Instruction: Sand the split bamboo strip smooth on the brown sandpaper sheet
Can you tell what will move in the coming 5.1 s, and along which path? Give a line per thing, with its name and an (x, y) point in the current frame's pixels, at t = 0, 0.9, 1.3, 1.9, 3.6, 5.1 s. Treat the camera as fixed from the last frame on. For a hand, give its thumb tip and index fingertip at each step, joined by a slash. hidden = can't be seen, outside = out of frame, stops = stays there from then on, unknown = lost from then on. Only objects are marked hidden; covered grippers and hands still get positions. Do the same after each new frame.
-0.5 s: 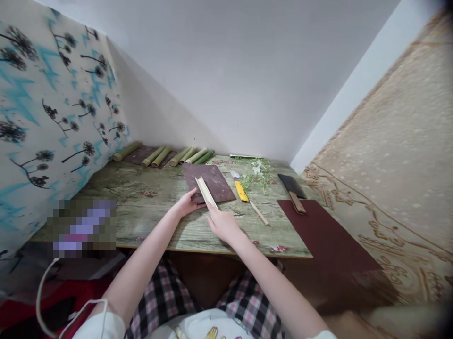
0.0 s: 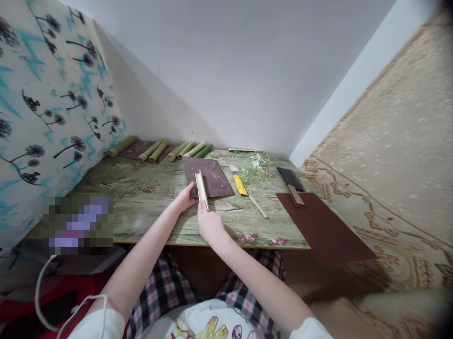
split bamboo strip: (202, 191) (205, 187) (205, 185) (203, 184) stops
right hand: (203, 220)/(200, 201) (205, 214)/(204, 196) (205, 207)/(204, 190) (203, 210)/(201, 194) (211, 196)/(206, 189) (210, 198)/(206, 189)

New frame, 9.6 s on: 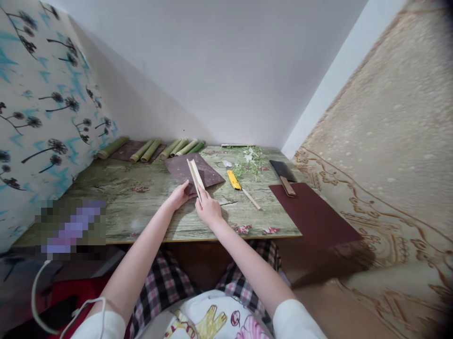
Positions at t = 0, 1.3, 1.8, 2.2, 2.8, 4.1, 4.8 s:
right hand: (199, 200)/(198, 184) (199, 200)/(197, 186) (199, 201)/(197, 186) (199, 201)/(197, 186) (199, 201)/(198, 187) (207, 194)/(208, 181) (205, 195)/(205, 182)

